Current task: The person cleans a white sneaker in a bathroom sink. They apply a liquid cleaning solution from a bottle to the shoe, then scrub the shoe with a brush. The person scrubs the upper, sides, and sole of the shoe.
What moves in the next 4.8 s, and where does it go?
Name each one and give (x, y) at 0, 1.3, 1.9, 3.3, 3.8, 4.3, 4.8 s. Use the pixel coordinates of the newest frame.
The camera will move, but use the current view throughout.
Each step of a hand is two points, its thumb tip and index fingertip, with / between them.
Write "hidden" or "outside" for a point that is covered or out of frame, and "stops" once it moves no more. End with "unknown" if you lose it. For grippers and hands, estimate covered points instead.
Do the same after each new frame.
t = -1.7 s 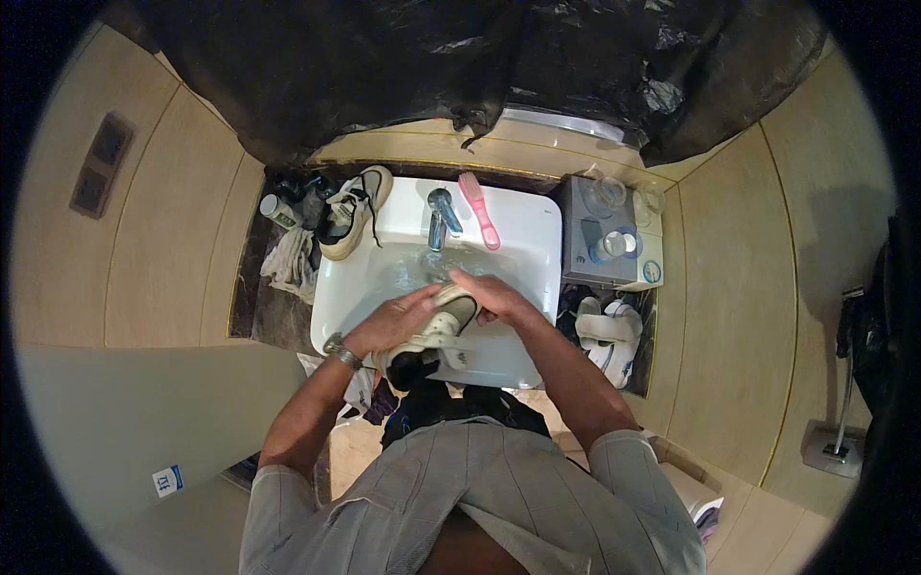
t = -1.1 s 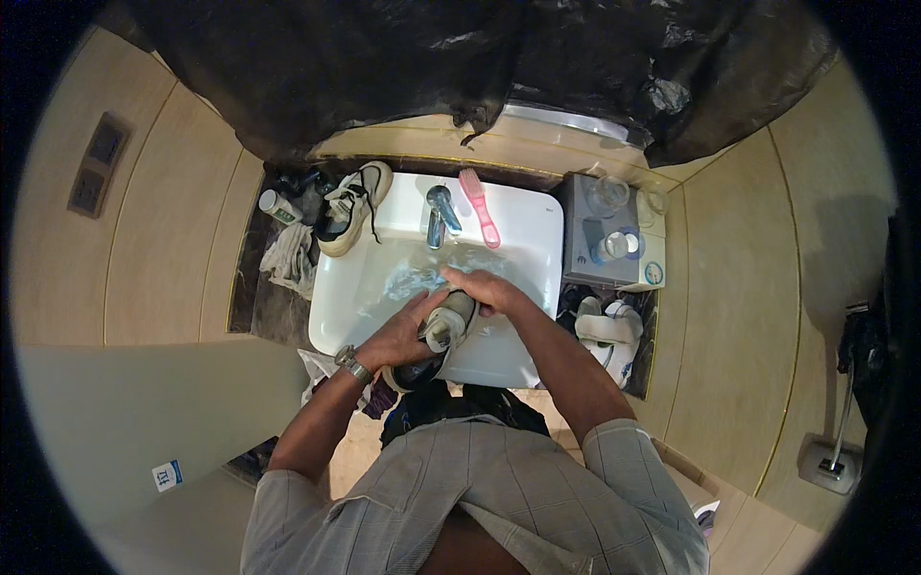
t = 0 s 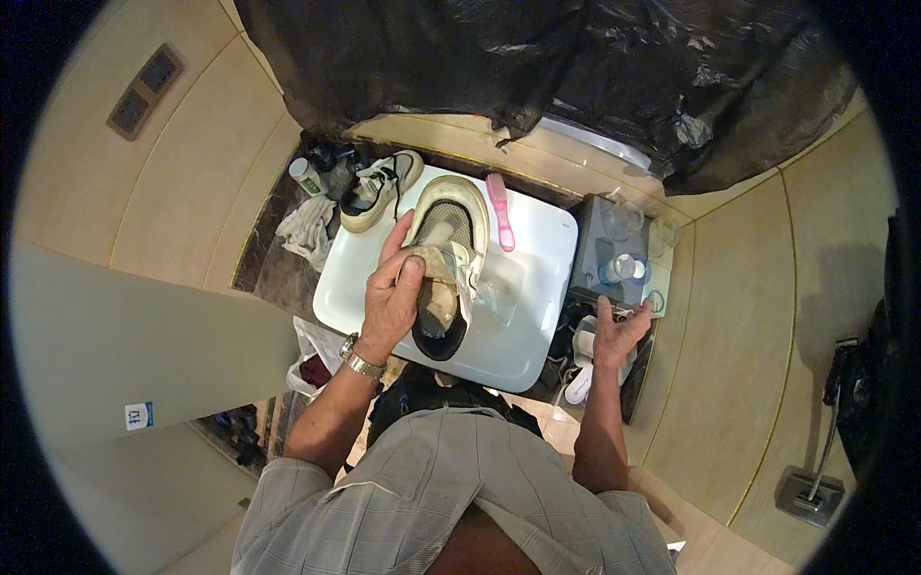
white and grey sneaker with straps: (445, 266) (433, 301) (428, 302) (423, 292) (427, 302) (429, 311) (433, 309)
small clear bottle with blue label: (617, 269) (613, 281) (493, 311) (439, 324) (452, 324) (456, 311) (444, 331)
left hand: (416, 258)/(435, 250) (399, 279)/(421, 275) (409, 273)/(427, 283) (414, 283)/(422, 277) (405, 283)/(420, 269) (402, 287)/(426, 275) (400, 275)/(430, 270)
right hand: (605, 300)/(646, 299) (598, 284)/(616, 276) (492, 331)/(500, 291) (449, 351)/(447, 306) (455, 350)/(463, 303) (461, 333)/(471, 289) (454, 353)/(458, 308)

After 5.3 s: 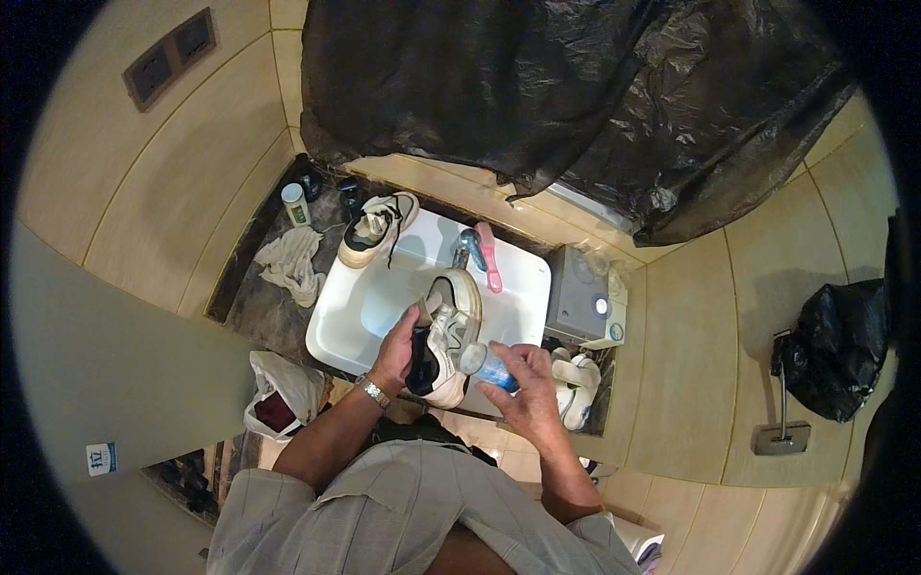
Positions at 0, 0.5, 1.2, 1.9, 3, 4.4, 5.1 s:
white and grey sneaker with straps: (448, 338) (450, 342) (451, 341) (425, 351) (446, 344) (459, 341) (454, 347)
small clear bottle with blue label: (489, 367) (494, 362) (512, 363) (536, 376) (491, 372) (491, 356) (504, 338)
left hand: (415, 305)/(440, 302) (421, 309)/(447, 305) (419, 309)/(442, 305) (396, 320)/(418, 318) (418, 313)/(440, 311) (433, 307)/(457, 307) (430, 311)/(454, 309)
right hand: (486, 389)/(498, 346) (489, 386)/(501, 343) (500, 376)/(520, 344) (529, 380)/(549, 368) (491, 387)/(498, 349) (490, 375)/(495, 336) (498, 361)/(511, 321)

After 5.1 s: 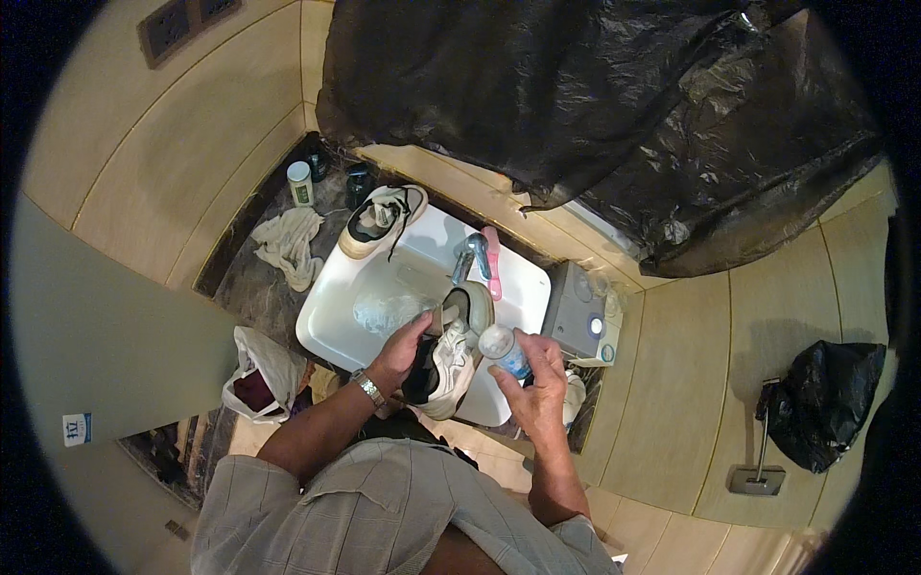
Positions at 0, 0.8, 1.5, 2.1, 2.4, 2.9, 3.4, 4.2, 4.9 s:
white and grey sneaker with straps: (449, 352) (449, 364) (444, 364) (443, 369) (442, 350) (440, 329) (440, 346) (413, 323) (418, 332)
small clear bottle with blue label: (504, 352) (509, 344) (526, 351) (491, 356) (469, 373) (470, 378) (482, 350) (483, 365) (476, 372)
left hand: (430, 312)/(453, 313) (429, 323)/(452, 330) (425, 326)/(443, 335) (430, 326)/(449, 330) (423, 313)/(444, 315) (411, 296)/(431, 294) (417, 305)/(438, 306) (397, 308)/(397, 298) (409, 313)/(406, 304)
right hand: (495, 374)/(513, 336) (502, 362)/(521, 328) (512, 366)/(535, 333) (487, 370)/(500, 337) (464, 386)/(476, 355) (469, 388)/(474, 357) (487, 357)/(486, 327) (474, 380)/(492, 347) (469, 390)/(484, 353)

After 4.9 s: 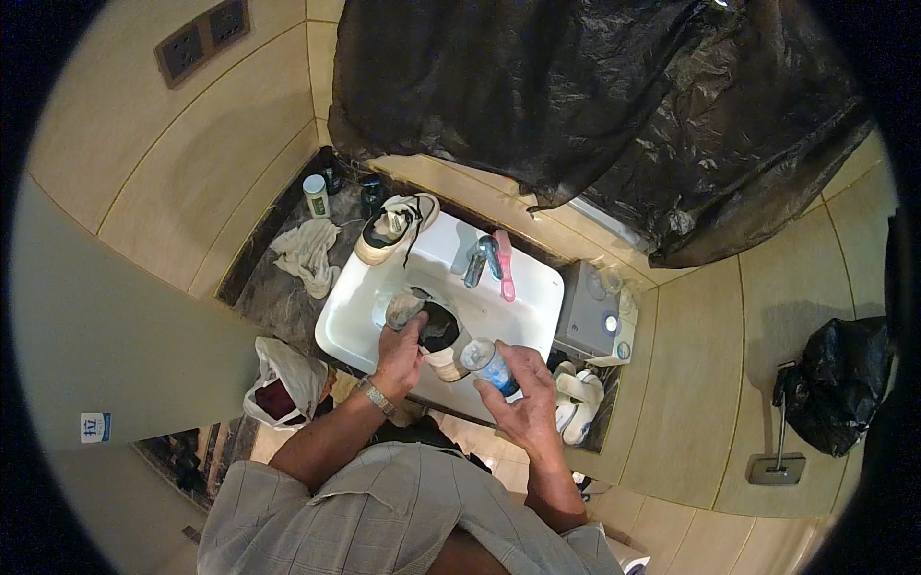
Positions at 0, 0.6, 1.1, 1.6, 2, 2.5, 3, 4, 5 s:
white and grey sneaker with straps: (433, 332) (444, 339) (444, 338) (444, 336) (425, 321) (415, 285) (380, 299) (421, 351) (439, 363)
small clear bottle with blue label: (489, 367) (493, 378) (492, 378) (515, 375) (506, 336) (499, 285) (442, 269) (451, 323) (465, 340)
left hand: (424, 314)/(421, 306) (434, 321)/(432, 313) (434, 320)/(429, 316) (430, 315)/(426, 312) (404, 302)/(405, 297) (404, 284)/(407, 276) (378, 296)/(333, 261) (406, 325)/(405, 293) (427, 333)/(428, 302)
right hand: (482, 385)/(496, 347) (492, 395)/(501, 358) (488, 395)/(499, 356) (524, 383)/(514, 352) (513, 340)/(507, 317) (510, 290)/(499, 264) (453, 268)/(440, 252) (445, 341)/(457, 303) (467, 357)/(474, 319)

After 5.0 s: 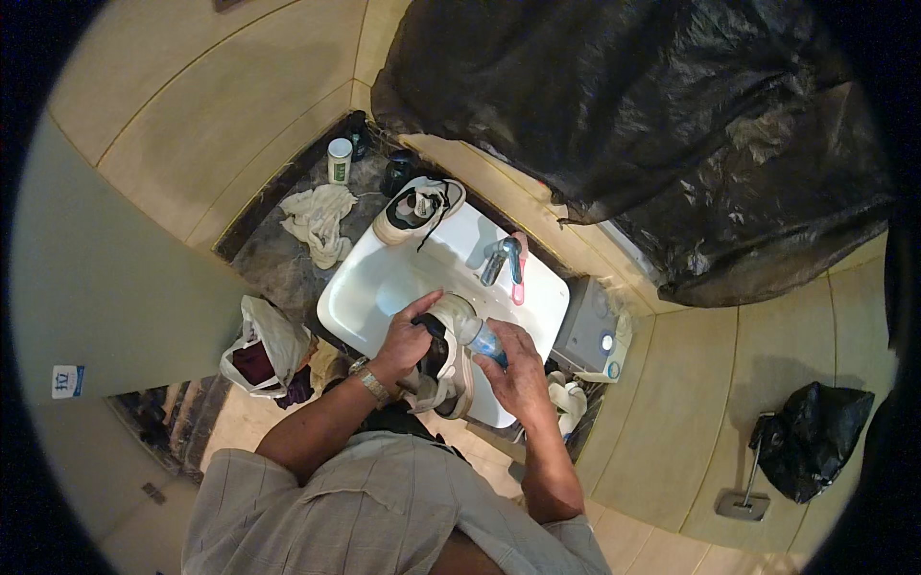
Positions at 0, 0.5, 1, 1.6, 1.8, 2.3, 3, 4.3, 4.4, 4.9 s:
white and grey sneaker with straps: (445, 356) (444, 343) (468, 376) (454, 388) (449, 377) (450, 378) (452, 375) (451, 369) (450, 368) (441, 347)
small clear bottle with blue label: (484, 341) (513, 340) (513, 367) (502, 387) (498, 381) (493, 371) (503, 371) (503, 356) (505, 355) (522, 372)
left hand: (437, 325)/(442, 293) (441, 327)/(453, 291) (465, 353)/(465, 333) (438, 348)/(440, 341) (437, 343)/(442, 331) (443, 337)/(449, 333) (443, 333)/(449, 329) (450, 339)/(455, 323) (451, 338)/(456, 321) (424, 305)/(436, 296)
right hand: (482, 357)/(496, 321) (514, 353)/(514, 322) (529, 378)/(515, 345) (493, 403)/(506, 370) (491, 401)/(502, 364) (486, 393)/(497, 353) (497, 390)/(502, 355) (497, 375)/(507, 337) (497, 375)/(509, 337) (504, 396)/(524, 354)

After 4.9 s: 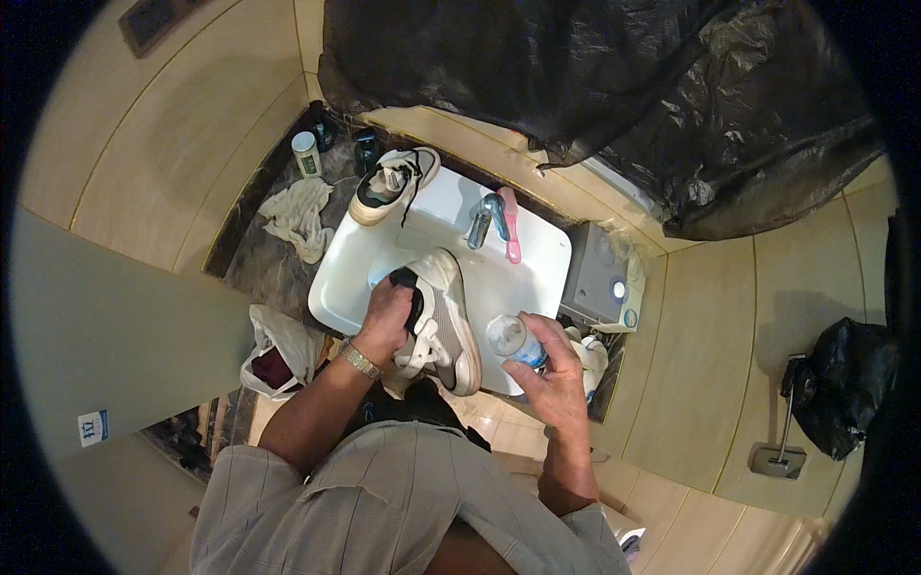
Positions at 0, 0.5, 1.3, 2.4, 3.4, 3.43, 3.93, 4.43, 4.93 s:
white and grey sneaker with straps: (439, 322) (435, 314) (430, 301) (399, 307) (348, 343) (347, 340) (303, 325) (298, 315) (297, 306)
small clear bottle with blue label: (515, 341) (500, 345) (504, 361) (569, 346) (612, 290) stops
left hand: (414, 282)/(425, 270) (413, 270)/(423, 260) (390, 266)/(399, 260) (362, 273)/(377, 268) (304, 317)/(316, 308) (302, 315)/(314, 306) (265, 293)/(283, 288) (263, 283)/(279, 279) (263, 271)/(279, 266)
right hand: (505, 367)/(520, 320) (492, 368)/(503, 322) (498, 379)/(510, 339) (560, 348)/(577, 333) (509, 341)/(512, 330) (498, 342)/(498, 331) (440, 326)/(443, 315) (436, 313)/(445, 300) (417, 296)/(431, 286)

